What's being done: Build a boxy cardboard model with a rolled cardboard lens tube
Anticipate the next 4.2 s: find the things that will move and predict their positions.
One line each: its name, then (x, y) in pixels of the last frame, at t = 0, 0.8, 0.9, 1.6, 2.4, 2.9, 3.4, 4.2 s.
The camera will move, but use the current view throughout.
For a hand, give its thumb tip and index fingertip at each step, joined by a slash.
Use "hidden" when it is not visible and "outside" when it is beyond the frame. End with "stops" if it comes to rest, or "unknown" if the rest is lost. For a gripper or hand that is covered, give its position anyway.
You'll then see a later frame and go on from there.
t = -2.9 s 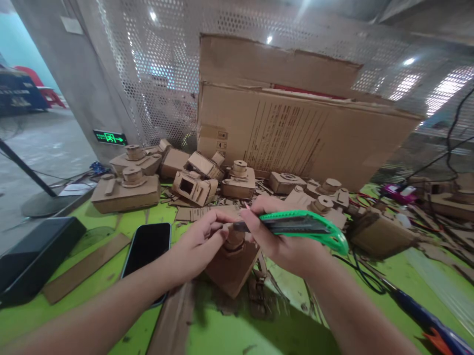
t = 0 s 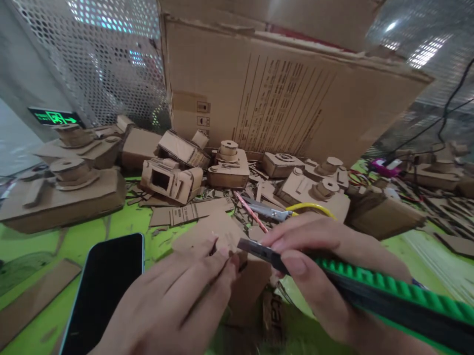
green utility knife: (370, 294) (337, 304) (339, 308) (343, 305) (364, 297) (353, 304) (376, 293) (353, 240)
left hand: (212, 298)/(237, 272) (216, 291)/(234, 282) (224, 290)/(233, 293) (233, 291)/(236, 283) (218, 288)/(233, 281) unknown
right hand: (273, 249)/(273, 259) (255, 256)/(253, 268) (255, 259)/(253, 272) (261, 258)/(257, 269) (267, 244)/(260, 262) (249, 251)/(254, 272) (272, 238)/(268, 258) (265, 251)/(265, 237)

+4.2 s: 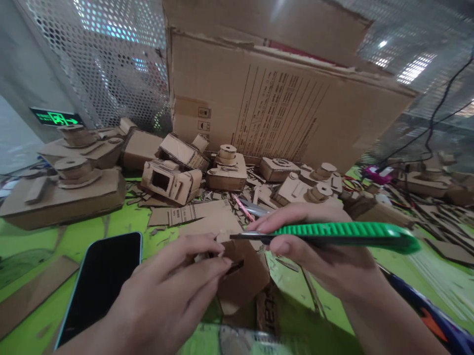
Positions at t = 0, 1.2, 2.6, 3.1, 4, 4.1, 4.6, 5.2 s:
green utility knife: (337, 235) (312, 212) (318, 213) (314, 213) (305, 211) (319, 212) (357, 253) (352, 278)
boxy cardboard model with lens tube: (241, 273) (243, 273) (241, 275) (239, 274) (239, 276) (239, 273) (244, 280) (238, 287)
left hand: (210, 266)/(231, 266) (225, 262)/(229, 264) (217, 258)/(227, 266) (219, 260)/(229, 268) (217, 258)/(230, 270) (218, 257)/(230, 267) (207, 265)/(225, 271) (218, 265)/(225, 280)
right hand: (259, 246)/(259, 233) (247, 235)/(259, 230) (245, 231)/(254, 232) (245, 230)/(256, 231) (236, 237)/(249, 235) (250, 217)/(258, 224) (260, 230)/(253, 242) (248, 240)/(247, 262)

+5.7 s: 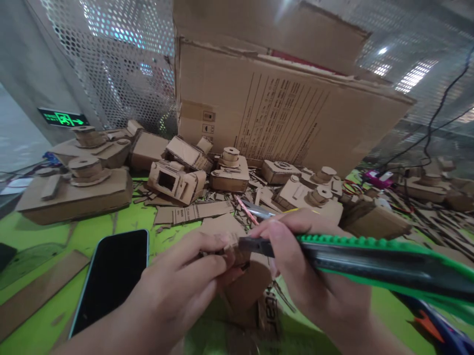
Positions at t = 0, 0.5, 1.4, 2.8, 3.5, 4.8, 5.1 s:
green utility knife: (350, 266) (350, 264) (350, 266) (351, 245) (321, 214) (350, 279) (337, 230)
left hand: (229, 262)/(231, 272) (233, 262)/(235, 272) (230, 259)/(234, 272) (228, 259)/(233, 274) (230, 264)/(234, 262) (228, 260)/(229, 273) (230, 263)/(233, 268)

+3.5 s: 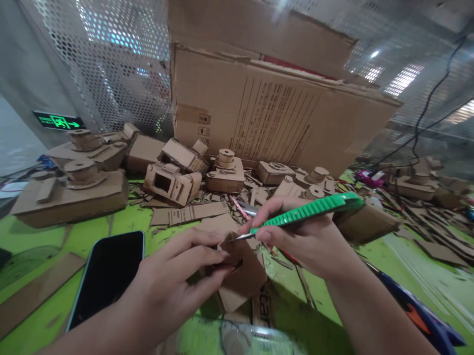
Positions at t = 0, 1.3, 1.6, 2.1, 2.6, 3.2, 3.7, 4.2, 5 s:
green utility knife: (304, 212) (326, 271) (318, 227) (276, 214) (276, 216) (290, 217) (303, 220) (321, 228) (319, 231)
left hand: (222, 262)/(225, 260) (220, 258)/(220, 270) (221, 260)/(223, 266) (223, 262)/(223, 264) (228, 258)/(231, 248) (229, 249)/(227, 251) (229, 251)/(231, 260) (234, 248)/(229, 259) (227, 242)/(229, 251)
right hand: (248, 235)/(255, 231) (239, 232)/(241, 246) (247, 216)/(251, 232) (249, 201)/(259, 214) (250, 200)/(259, 213) (259, 199)/(263, 215) (258, 207)/(259, 224) (277, 210)/(268, 227) (274, 213)/(265, 227)

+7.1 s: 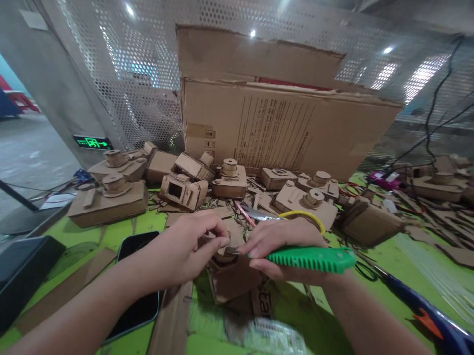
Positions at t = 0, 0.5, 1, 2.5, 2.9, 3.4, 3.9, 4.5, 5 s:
green utility knife: (302, 258) (305, 258) (300, 255) (255, 258) (247, 265) (253, 262) (256, 259) (268, 257) (324, 265)
boxy cardboard model with lens tube: (232, 266) (231, 266) (229, 267) (230, 220) (232, 216) (234, 215) (236, 214) (231, 214) (212, 206)
left hand: (225, 237)/(224, 247) (225, 236)/(222, 246) (222, 235)/(220, 243) (225, 241)/(210, 249) (220, 240)/(217, 247) (226, 234)/(218, 246) (228, 230)/(222, 243) (232, 217)/(215, 196) (222, 207)/(203, 184)
right hand: (250, 268)/(252, 266) (251, 266)/(254, 263) (248, 260)/(253, 260) (246, 235)/(229, 222) (246, 236)/(226, 225) (251, 232)/(232, 220) (253, 232)/(232, 217) (240, 240)/(240, 210) (302, 245)/(264, 218)

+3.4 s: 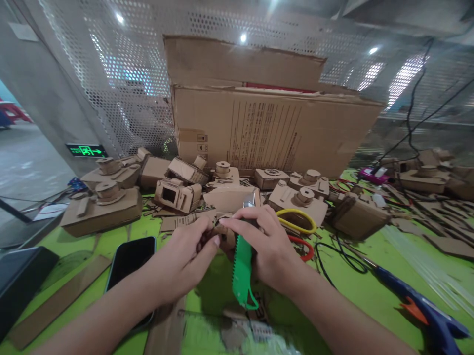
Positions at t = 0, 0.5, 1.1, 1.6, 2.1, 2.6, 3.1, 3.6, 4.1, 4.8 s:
green utility knife: (244, 261) (246, 259) (256, 255) (300, 259) (281, 260) (275, 272) (277, 278) (287, 276) (255, 261) (254, 262)
boxy cardboard model with lens tube: (225, 217) (227, 216) (221, 217) (203, 210) (203, 211) (200, 211) (199, 210) (198, 209) (195, 203) (199, 202)
left hand: (217, 236)/(210, 248) (219, 232)/(214, 245) (222, 219)/(208, 199) (212, 210)/(195, 189) (211, 212)/(195, 190) (214, 215)/(193, 193) (215, 215)/(192, 193) (214, 214)/(190, 192) (216, 218)/(185, 190) (227, 232)/(190, 195)
right hand: (242, 233)/(222, 222) (243, 233)/(222, 220) (230, 241)/(229, 212) (281, 242)/(248, 219) (245, 241)/(231, 227) (243, 243)/(226, 230) (242, 246)/(225, 232) (245, 244)/(229, 233) (237, 226)/(225, 222) (237, 230)/(230, 225)

